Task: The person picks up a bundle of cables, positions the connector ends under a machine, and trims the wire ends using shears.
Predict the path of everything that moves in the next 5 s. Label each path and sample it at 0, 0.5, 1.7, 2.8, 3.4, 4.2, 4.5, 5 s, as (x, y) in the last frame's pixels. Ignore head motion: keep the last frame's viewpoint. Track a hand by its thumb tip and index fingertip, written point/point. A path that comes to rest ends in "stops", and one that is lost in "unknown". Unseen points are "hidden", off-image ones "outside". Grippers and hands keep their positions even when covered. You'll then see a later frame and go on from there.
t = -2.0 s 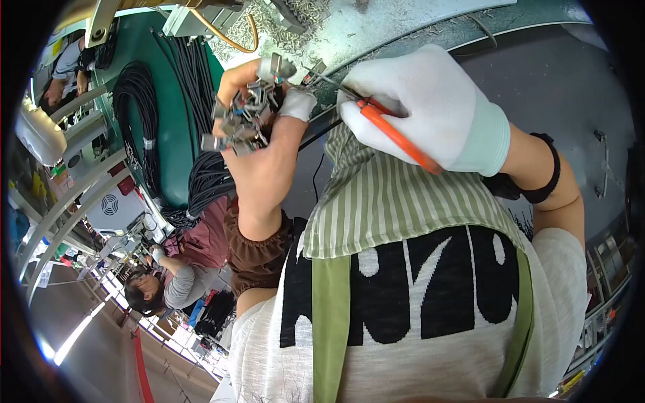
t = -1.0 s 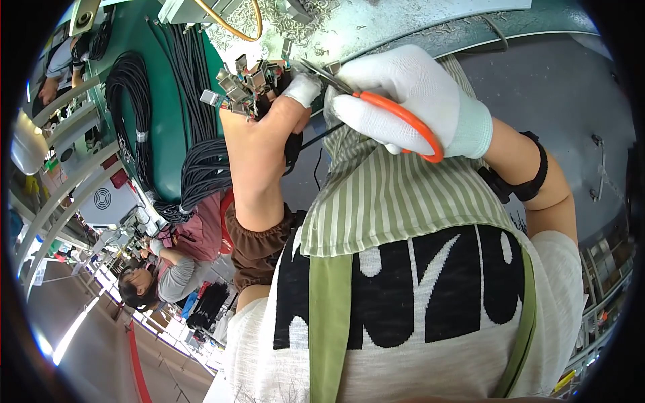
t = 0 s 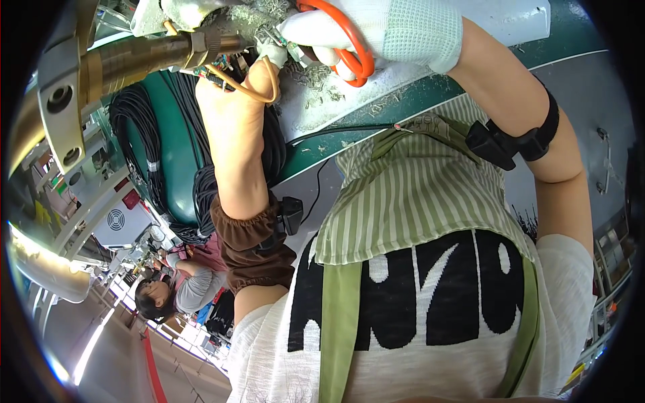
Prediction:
orange-handled shears: (341, 22) (332, 28) (344, 55) outside (346, 96) (330, 11) (337, 3) (330, 6)
black cable bundle with metal connectors: (272, 146) (271, 150) (188, 165) (212, 155) (200, 174) (253, 136) (258, 138) (263, 141)
left hand: (269, 57)/(259, 60) (267, 62)/(262, 63) (284, 95)/(268, 71) (323, 101)/(315, 81) (280, 83)/(266, 71) (241, 34)/(243, 45) (255, 34)/(246, 43) (257, 45)/(245, 47)
right hand: (288, 36)/(326, 49) (276, 45)/(319, 58) (316, 79)/(335, 82) (373, 38)/(360, 11) (326, 98)/(338, 84) (268, 9)/(301, 19) (269, 6)/(300, 24) (270, 12)/(308, 35)

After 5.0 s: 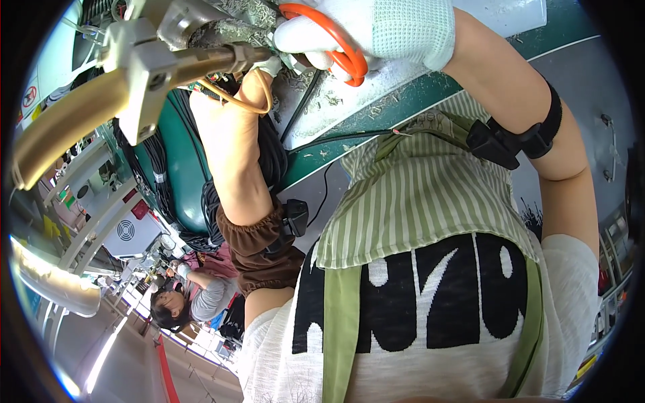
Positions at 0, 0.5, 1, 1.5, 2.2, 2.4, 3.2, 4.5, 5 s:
orange-handled shears: (331, 30) (383, 62) (350, 60) (330, 96) (350, 99) (340, 99) (321, 24) (351, 46) (289, 152)
black cable bundle with metal connectors: (273, 156) (273, 173) (218, 191) (213, 183) (213, 185) (218, 184) (266, 149) (268, 144) (261, 163)
left hand: (264, 67)/(252, 66) (238, 104)/(246, 96) (293, 112)/(280, 91) (287, 112)/(277, 91) (289, 88)/(268, 70) (288, 87)/(270, 73) (247, 56)/(252, 74) (222, 84)/(223, 76) (228, 136)/(230, 120)
right hand: (276, 38)/(312, 59) (350, 74)/(381, 57) (326, 104)/(335, 94) (311, 101)/(312, 81) (326, 96)/(332, 83) (324, 84)/(335, 73) (264, 36)/(298, 42) (309, 66)/(328, 68) (282, 142)/(295, 126)

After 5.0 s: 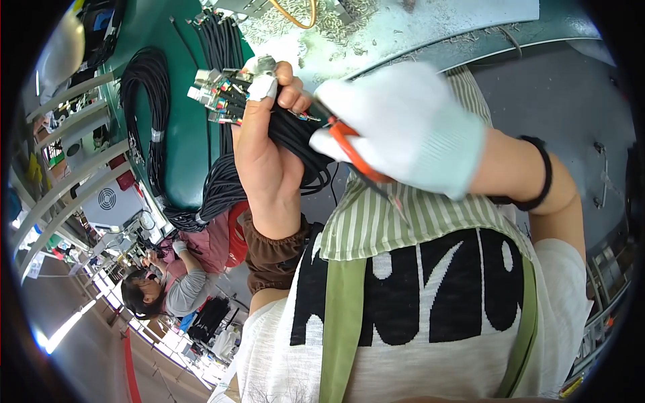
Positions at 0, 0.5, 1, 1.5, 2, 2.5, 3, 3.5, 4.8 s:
orange-handled shears: (343, 133) (413, 87) (415, 213) (468, 155) (497, 129) (521, 127) (547, 189) (491, 128) (486, 93)
black cable bundle with metal connectors: (297, 141) (308, 216) (311, 223) (211, 177) (214, 217) (232, 211) (250, 173) (230, 185) (228, 148)
left hand: (255, 94)/(263, 72) (322, 122)/(322, 79) (258, 155)/(269, 96) (365, 246)/(393, 230) (122, 247)/(133, 206) (428, 172)/(423, 128) (450, 194)/(479, 173) (394, 101)/(374, 65) (341, 62)/(336, 52)
right hand: (336, 117)/(358, 100) (372, 97)/(386, 72) (393, 176)/(392, 163) (447, 153)/(456, 141) (487, 124)/(488, 111) (485, 157)/(466, 122) (528, 173)/(518, 203) (464, 90)/(477, 64) (447, 87)/(451, 87)

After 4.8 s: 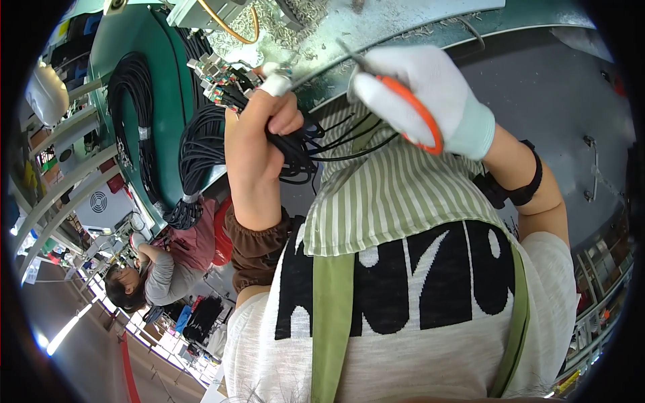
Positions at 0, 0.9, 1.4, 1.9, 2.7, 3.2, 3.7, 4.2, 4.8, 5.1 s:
orange-handled shears: (395, 89) outside outside (397, 12) (371, 68) (420, 95) (385, 91) (389, 101) (379, 101) outside
black cable bundle with metal connectors: (206, 139) (272, 95) (274, 94) (260, 126) (200, 152) (193, 144) (200, 152) (213, 130) (210, 134) (290, 117)
left hand: (280, 80)/(279, 73) (262, 12)/(253, 16) (268, 10)/(254, 13) (222, 69)/(234, 59) (324, 94)/(295, 51) (336, 104)/(316, 67) (317, 85)/(306, 54) (338, 79)/(326, 46) (306, 71)/(305, 57) (253, 24)/(258, 29)
right hand: (356, 89)/(367, 90) outside/(301, 4) outside/(302, 2) (365, 17)/(376, 12) (345, 65)/(351, 45) (361, 87)/(371, 106) (370, 74)/(366, 39) (369, 102)/(385, 92) (354, 101)/(362, 90) (313, 11)/outside

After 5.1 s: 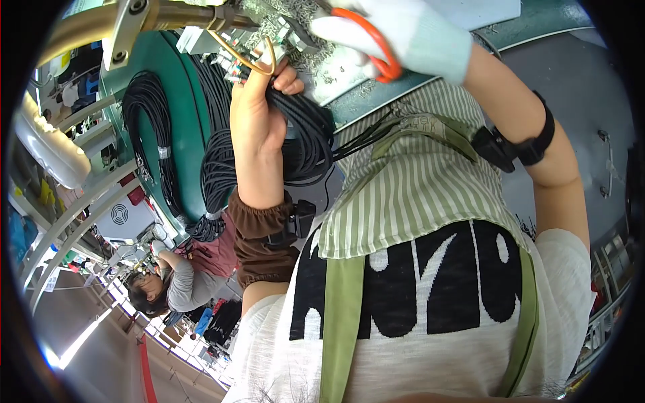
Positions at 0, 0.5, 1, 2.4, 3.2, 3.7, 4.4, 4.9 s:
orange-handled shears: (363, 26) (337, 12) (331, 13) (400, 117) (442, 173) (374, 131) (383, 141) (379, 124)
black cable bundle with metal connectors: (306, 141) (297, 135) (298, 134) (229, 180) (251, 159) (233, 187) (235, 173) (232, 168)
left hand: (264, 54)/(269, 57) (280, 45)/(269, 45) (281, 47)/(267, 45) (330, 133)/(319, 95) (360, 203)/(382, 193) (317, 139)/(313, 120) (337, 124)/(324, 101) (319, 109)/(308, 92)
right hand: (322, 43)/(338, 26) (282, 20)/(310, 35) (285, 23)/(319, 37) (348, 87)/(366, 112) (397, 158)/(422, 186) (353, 132)/(361, 112) (364, 135)/(376, 127) (354, 132)/(369, 124)

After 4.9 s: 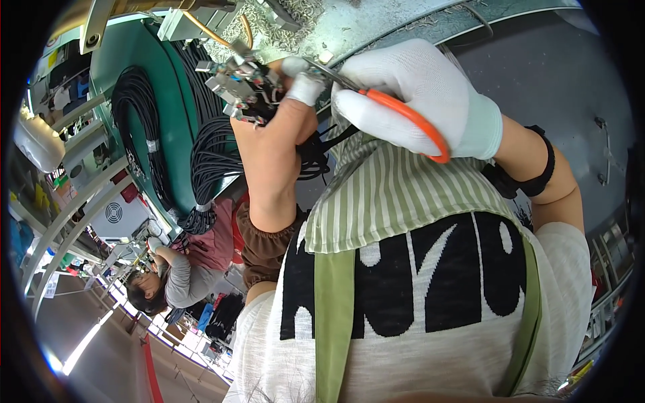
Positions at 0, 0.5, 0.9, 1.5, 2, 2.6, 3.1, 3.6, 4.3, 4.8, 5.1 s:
orange-handled shears: (375, 96) outside outside outside outside (330, 65) (415, 120) (377, 97) (359, 96) (367, 93) (378, 51)
black cable bundle with metal connectors: (216, 151) (287, 125) (283, 118) (282, 121) (275, 134) (203, 186) (212, 161) (208, 172) (208, 173) (213, 165) (294, 148)
left hand: (308, 83)/(296, 66) (246, 20)/(260, 29) (265, 14)/(258, 19) (270, 20)/(261, 26) (206, 68)/(223, 64) (282, 99)/(280, 84) (342, 144)/(347, 116) (311, 85)/(295, 56) (305, 81)/(271, 57) (302, 75)/(283, 58) (257, 77)/(260, 70)
right hand: (347, 104)/(364, 97) outside/(305, 9) outside/(313, 10) outside/(308, 10) outside/(406, 13) (302, 75)/(317, 60) (357, 125)/(377, 146) (373, 77)/(383, 56) (342, 96)/(367, 84) (349, 95)/(375, 86) (346, 56)/(375, 63)

